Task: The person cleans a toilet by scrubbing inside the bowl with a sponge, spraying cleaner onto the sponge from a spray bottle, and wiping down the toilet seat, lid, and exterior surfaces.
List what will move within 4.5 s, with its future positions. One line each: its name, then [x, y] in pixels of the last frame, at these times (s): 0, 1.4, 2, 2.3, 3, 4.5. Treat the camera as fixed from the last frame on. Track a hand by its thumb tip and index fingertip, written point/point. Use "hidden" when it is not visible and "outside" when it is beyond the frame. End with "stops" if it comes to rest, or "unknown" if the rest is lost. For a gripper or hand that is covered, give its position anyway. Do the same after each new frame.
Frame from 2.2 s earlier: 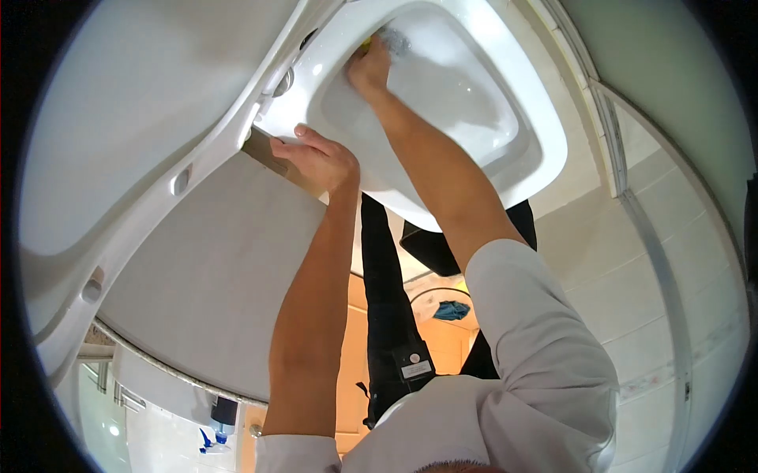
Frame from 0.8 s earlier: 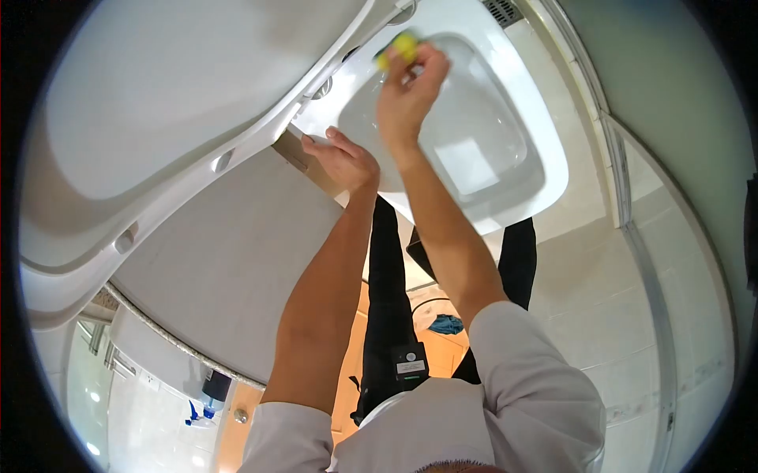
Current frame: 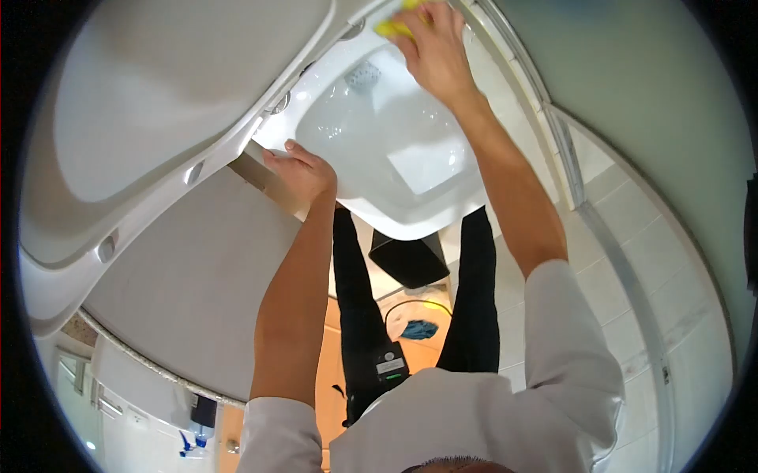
yellow scrub sponge: [400, 20] [478, 85] outside outside outside hidden
left hand: [288, 136]/[264, 149] [435, 12]/outside [425, 17]/[430, 4] [421, 17]/[429, 5] [420, 20]/[424, 4] [421, 24]/[426, 10]
right hand: [411, 49]/[405, 27] [486, 85]/[472, 66] outside outside outside outside

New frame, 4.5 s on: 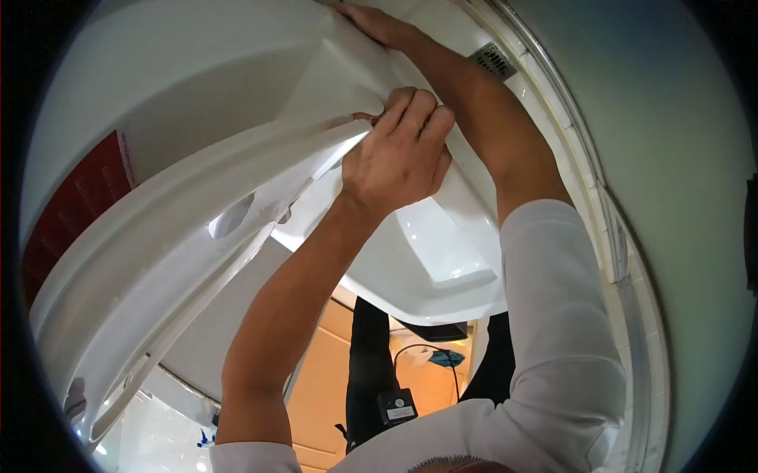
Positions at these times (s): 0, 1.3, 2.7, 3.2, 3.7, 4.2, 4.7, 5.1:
yellow scrub sponge: hidden [501, 169] [403, 320] [368, 351] [338, 376] [311, 353] [356, 350] [351, 348]
blue spray bottle with white trigger head: [210, 435] [210, 435] [210, 435] [210, 435] [207, 450] [359, 402] [408, 381] [404, 383]
left hand: [433, 139]/[439, 119] [427, 129]/[449, 104] [392, 324]/[402, 287] [320, 381]/[333, 362] [318, 370]/[335, 361] [284, 349]/[306, 332] [327, 345]/[363, 327] [323, 343]/[356, 326]
right hand: [335, 3]/[335, 16] [505, 169]/[494, 158] [231, 422]/[226, 405] [225, 453]/[193, 447] [209, 453]/[189, 444] [328, 401]/[339, 388] [376, 380]/[393, 369] [371, 384]/[389, 371]

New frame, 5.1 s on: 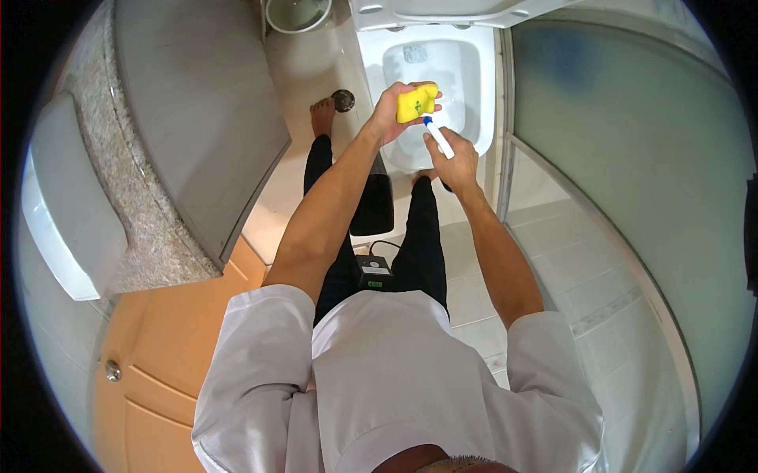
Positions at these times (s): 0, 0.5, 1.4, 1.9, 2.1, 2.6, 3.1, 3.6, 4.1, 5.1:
yellow scrub sponge: [417, 103] [414, 103] [421, 106] [416, 106] [417, 106] [419, 106] [421, 105] [378, 148] [322, 115] [387, 122]
blue spray bottle with white trigger head: [442, 145] [445, 143] [447, 144] [445, 145] [444, 146] [447, 143] [465, 151] [105, 246] [80, 234] [95, 235]
left hand: [412, 84]/[436, 83] [408, 82]/[435, 80] [415, 85]/[440, 83] [410, 86]/[435, 84] [412, 87]/[435, 85] [415, 86]/[437, 85] [410, 83]/[434, 81] [366, 108]/[390, 96] [302, 100]/[329, 89] [393, 128]/[393, 103]
right hand: [428, 132]/[434, 131] [427, 130]/[435, 129] [429, 131]/[438, 132] [426, 133]/[436, 127] [424, 135]/[435, 128] [425, 131]/[440, 128] [450, 142]/[456, 122] [73, 320]/[63, 276] [83, 282]/[64, 238] [459, 133]/[471, 124]

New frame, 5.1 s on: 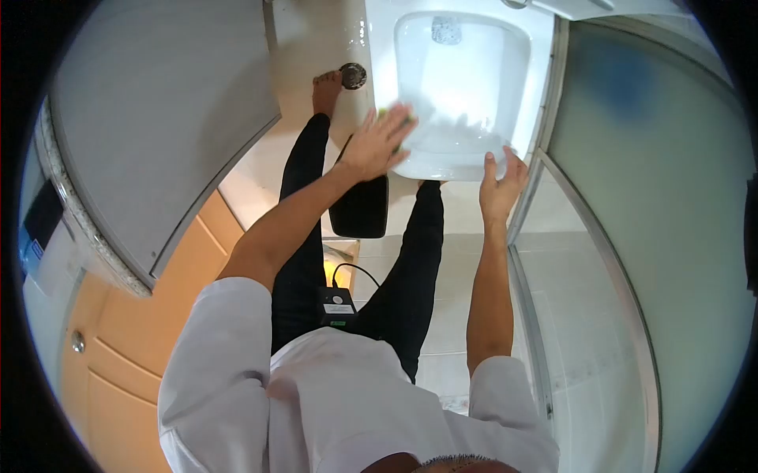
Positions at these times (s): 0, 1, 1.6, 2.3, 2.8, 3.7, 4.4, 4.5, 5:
yellow scrub sponge: [394, 118] [374, 43] outside outside [362, 8] [374, 96] [357, 28] [369, 105] outside
left hand: [402, 128]/[407, 93] [363, 32]/[370, 20] outside outside [348, 11]/outside [370, 95]/[372, 85] [369, 47]/[353, 38] [368, 104]/[366, 97] outside
right hand: [488, 152]/[506, 144] [531, 60]/[543, 69] [539, 68]/[554, 82] [535, 67]/[551, 83] [535, 64]/[551, 76] [538, 64]/[547, 77] [530, 61]/[543, 69] stops

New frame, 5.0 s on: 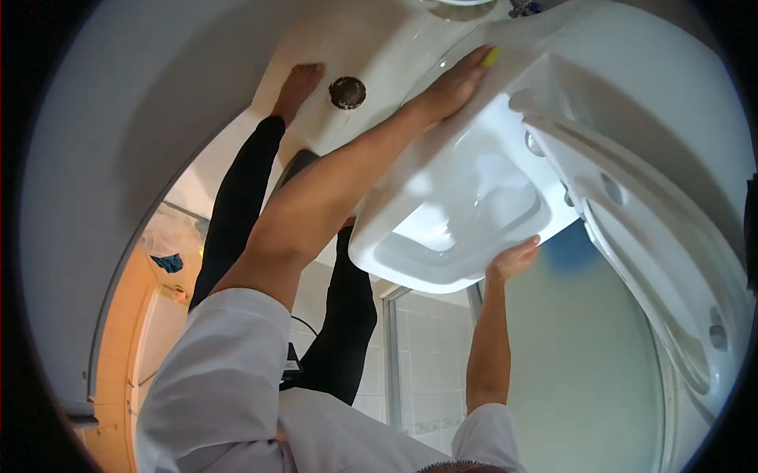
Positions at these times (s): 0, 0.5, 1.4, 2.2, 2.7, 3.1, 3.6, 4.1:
yellow scrub sponge: [489, 58] [467, 102] [551, 181] [457, 146] [396, 202] [452, 267] [493, 293] [548, 196]
left hand: [491, 70]/[499, 43] [469, 111]/[476, 74] [526, 182]/[561, 184] [410, 181]/[437, 168] [375, 229]/[392, 213] [443, 281]/[452, 261] [462, 293]/[471, 281] [456, 168]/[478, 161]
right hand: [537, 235]/[534, 234] [537, 235]/[535, 235] [538, 229]/[529, 231] [536, 229]/[529, 229] [537, 228]/[528, 229] [537, 250]/[526, 228] [482, 291]/[500, 286] [532, 206]/[560, 202]

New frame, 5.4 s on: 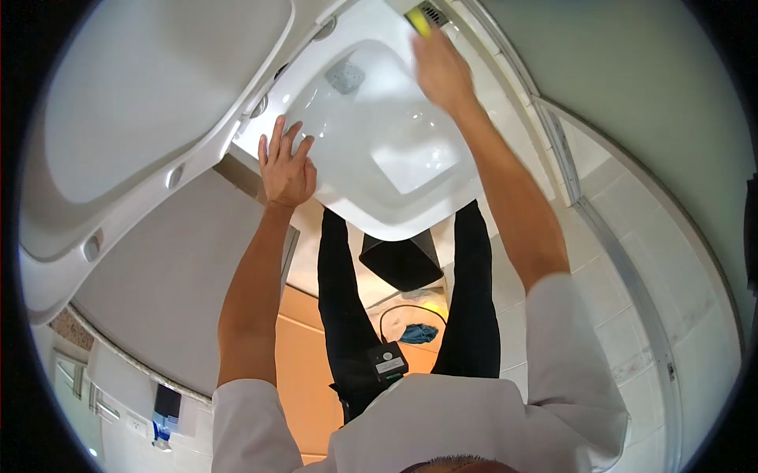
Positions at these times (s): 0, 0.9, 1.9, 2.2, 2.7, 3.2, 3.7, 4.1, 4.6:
yellow scrub sponge: [419, 24] [403, 36] [280, 101] [316, 166] [351, 186] [396, 137] [391, 98] [387, 99] [320, 96]
left hand: [305, 158]/[312, 136] [301, 158]/[311, 135] [269, 181]/[257, 177] [232, 147]/[235, 135] [243, 134]/[234, 128] [241, 132]/[229, 130] stops
right hand: [419, 49]/[425, 45] [408, 55]/[421, 17] [289, 113]/[277, 95] [314, 162]/[315, 152] [349, 188]/[351, 181] [400, 144]/[393, 122] [386, 115]/[381, 91] [402, 118]/[391, 93] [323, 109]/[321, 94]

